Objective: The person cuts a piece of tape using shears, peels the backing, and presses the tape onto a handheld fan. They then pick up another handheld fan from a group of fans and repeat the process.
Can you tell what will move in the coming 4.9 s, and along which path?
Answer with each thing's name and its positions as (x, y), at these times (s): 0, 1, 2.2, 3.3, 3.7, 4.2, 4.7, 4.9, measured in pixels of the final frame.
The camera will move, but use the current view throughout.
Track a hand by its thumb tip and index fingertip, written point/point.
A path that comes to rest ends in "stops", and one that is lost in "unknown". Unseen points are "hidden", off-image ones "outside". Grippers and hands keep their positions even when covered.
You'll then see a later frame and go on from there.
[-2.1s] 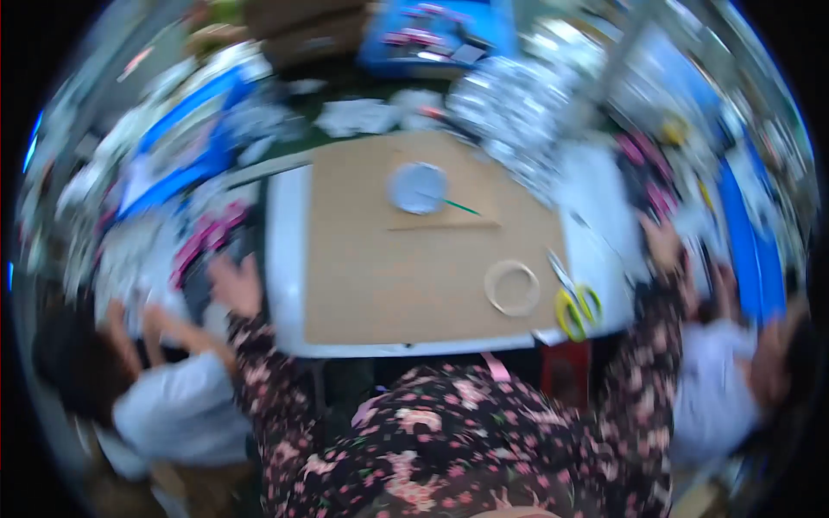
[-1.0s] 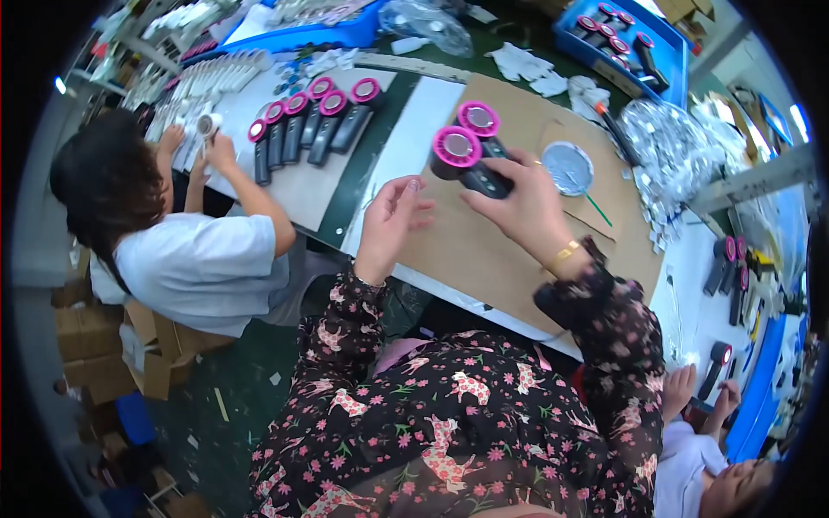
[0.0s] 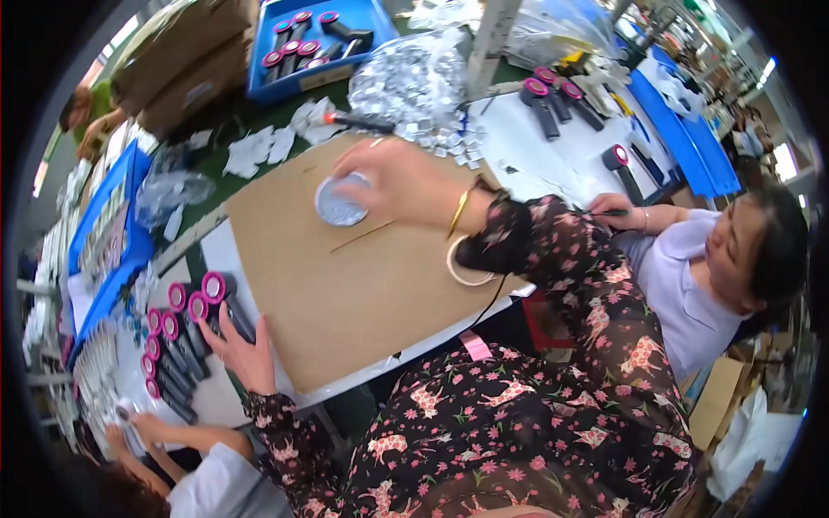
first pair of black and pink handheld fans: (218, 308) (218, 305) (209, 283) stops
second pair of black and pink handheld fans: (545, 102) (564, 88) (333, 205) (305, 327) (298, 331) (274, 260) (265, 257) (251, 240)
yellow-handled scissors: (540, 259) (540, 259) (540, 259) (540, 259) (540, 259) (540, 259) (540, 259) (549, 213)
left hand: (254, 316)/(216, 300) (244, 321)/(220, 315) (248, 278)/(231, 251) (323, 346)/(288, 250) (308, 348)/(283, 264) (263, 312)/(258, 296) (296, 291)/(266, 264) (324, 305)/(301, 274)
right hand: (344, 189)/(345, 175) (551, 103)/(564, 102) (387, 260)/(378, 213) (391, 329)/(372, 306) (387, 327)/(368, 306) (312, 304)/(321, 280) (460, 242)/(460, 228) (559, 229)/(563, 210)

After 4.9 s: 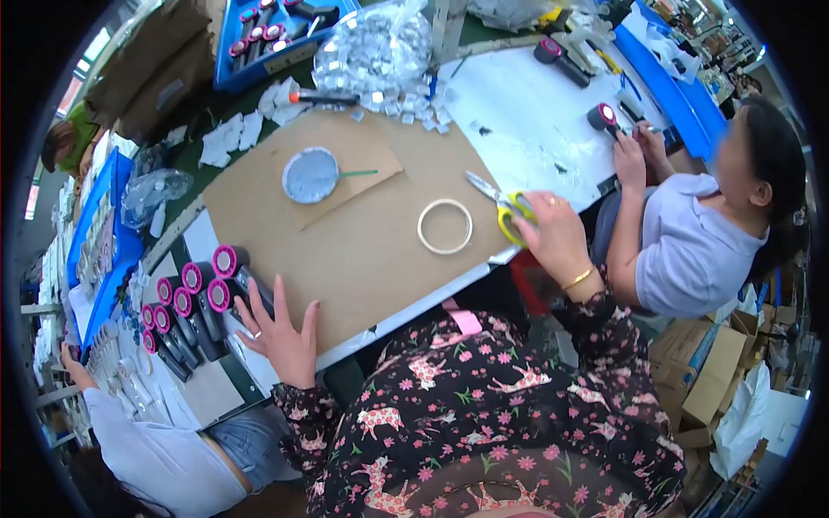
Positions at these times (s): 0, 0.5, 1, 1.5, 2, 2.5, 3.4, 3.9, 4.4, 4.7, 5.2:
yellow-handled scissors: (506, 207) (501, 209) (513, 84) (470, 56) stops
thin roll of white tape: (444, 227) (444, 227) (444, 227) (444, 227) (444, 227) (444, 227) (444, 227) (430, 242) (436, 237) (440, 234) (458, 223)
left hand: (302, 308)/(277, 284) (273, 320)/(255, 306) (263, 313)/(244, 302) (260, 326)/(241, 317) (274, 307)/(254, 293) (251, 307)/(231, 282) (242, 300)/(219, 276) (259, 263)/(243, 264) (245, 224)/(261, 248) (236, 236)/(249, 252) (249, 218)/(266, 230)
right hand: (517, 220)/(521, 201) (518, 228)/(526, 209) (512, 99)/(529, 97) (469, 59)/(488, 55) (480, 45)/(495, 44) (488, 206)/(486, 202) (460, 236)/(460, 230) (454, 251)/(458, 249) (461, 240)/(462, 241) (472, 234)/(473, 239) (485, 222)/(480, 225)

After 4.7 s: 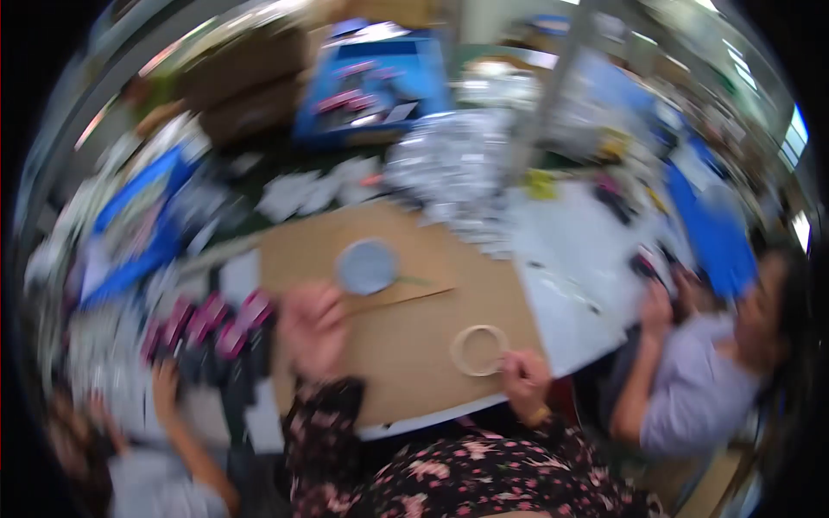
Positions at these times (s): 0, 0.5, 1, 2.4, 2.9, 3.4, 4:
thin roll of white tape: (479, 351) (500, 342) (498, 347) (495, 347) (497, 348) (495, 346) (471, 353)
left hand: (290, 288)/(298, 309) (307, 276)/(320, 295) (310, 280)/(326, 300) stops
right hand: (510, 357)/(509, 362) (524, 348)/(518, 350) (517, 354)/(515, 356) (512, 351)/(512, 357) (512, 352)/(512, 356) (513, 353)/(511, 353) (492, 358)/(496, 362)

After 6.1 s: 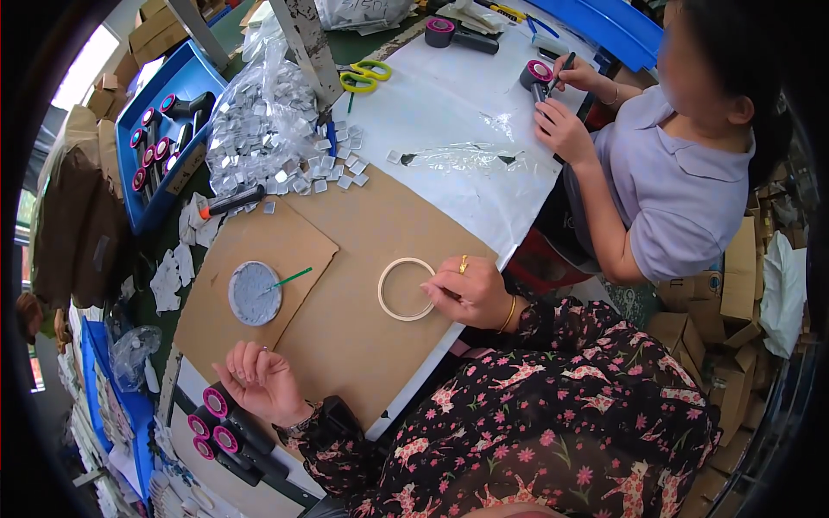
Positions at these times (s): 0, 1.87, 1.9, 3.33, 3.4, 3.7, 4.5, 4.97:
second pair of black and pink handheld fans: (237, 430) (237, 430) (237, 430) (232, 452) (228, 457) (220, 479) (217, 478) hidden
thin roll of white tape: (408, 289) (316, 392) (316, 391) (307, 382) (307, 381) (307, 385) (295, 393) (232, 242)
left hand: (215, 364)/(236, 378) (224, 446)/(233, 443) (230, 453)/(238, 450) (259, 448)/(252, 462) (254, 452)/(248, 466) (244, 473)/(242, 487) (286, 418)/(288, 414) (213, 274)/(220, 274)
right hand: (430, 287)/(438, 288) (337, 399)/(287, 372) (337, 398)/(289, 372) (331, 386)/(285, 365) (331, 385)/(286, 364) (331, 388)/(286, 368) (327, 401)/(278, 376) (311, 394)/(318, 383)

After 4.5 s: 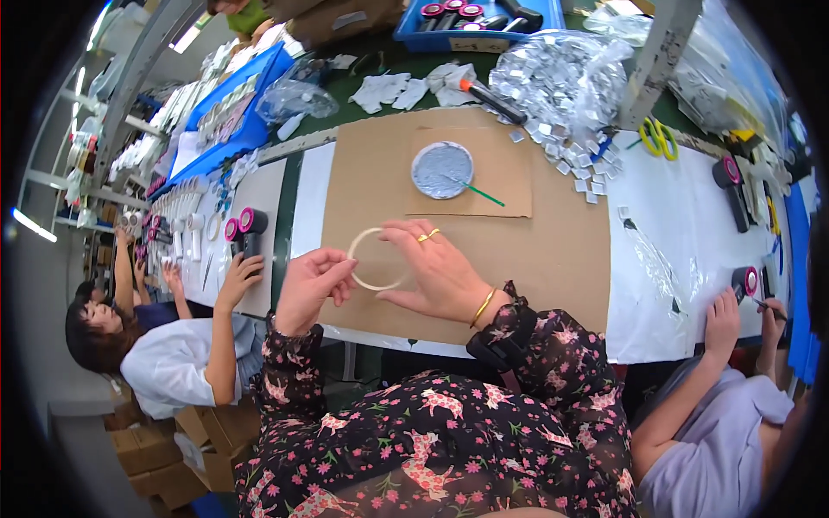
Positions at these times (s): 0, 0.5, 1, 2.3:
thin roll of white tape: (378, 259) (471, 121) (555, 112) (657, 205)
left hand: (347, 263)/(350, 263) (432, 121)/(435, 127) (538, 106)/(535, 114) (368, 370)/(366, 372)
right hand: (389, 291)/(385, 235) (387, 274)/(400, 274) (388, 272)/(396, 267) (401, 280)/(406, 281)

